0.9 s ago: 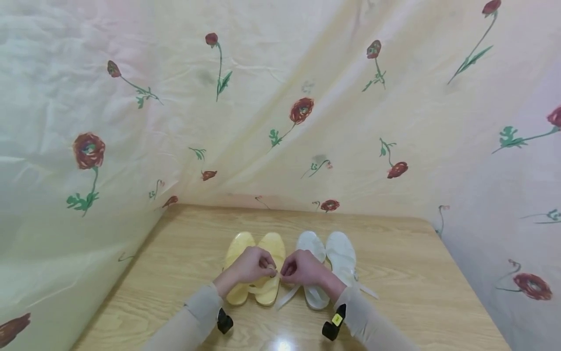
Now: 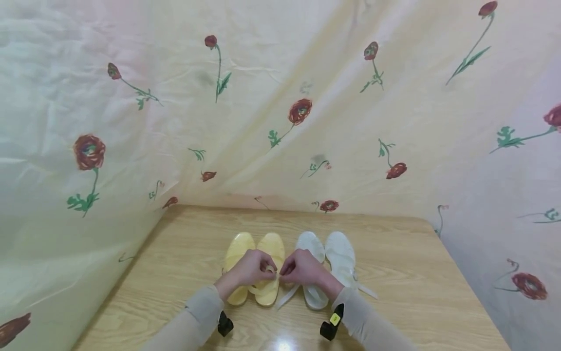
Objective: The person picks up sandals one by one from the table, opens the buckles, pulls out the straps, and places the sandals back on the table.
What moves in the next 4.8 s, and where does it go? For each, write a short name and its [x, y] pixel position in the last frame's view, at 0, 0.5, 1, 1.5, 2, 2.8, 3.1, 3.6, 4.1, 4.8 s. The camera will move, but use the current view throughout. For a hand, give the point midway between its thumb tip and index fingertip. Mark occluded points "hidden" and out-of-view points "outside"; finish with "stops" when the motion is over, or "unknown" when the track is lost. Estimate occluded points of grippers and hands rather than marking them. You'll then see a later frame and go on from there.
left hand: [285, 275] [285, 274] [287, 274] [286, 273] [286, 274] [286, 274] [286, 274] [284, 269] [285, 260] [281, 273]
right hand: [289, 278] [288, 278] [287, 278] [289, 278] [288, 277] [286, 277] [286, 277] [285, 277] [283, 272] [295, 265]

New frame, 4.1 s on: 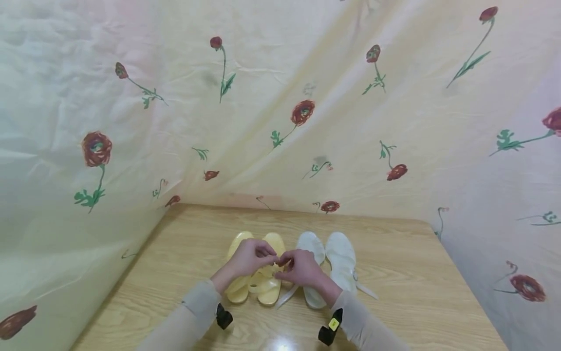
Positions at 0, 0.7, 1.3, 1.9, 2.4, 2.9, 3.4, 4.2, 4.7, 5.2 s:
left hand: [286, 259] [282, 272] [281, 275] [281, 273] [280, 273] [278, 274] [282, 273] stops
right hand: [283, 271] [296, 264] [287, 273] stops

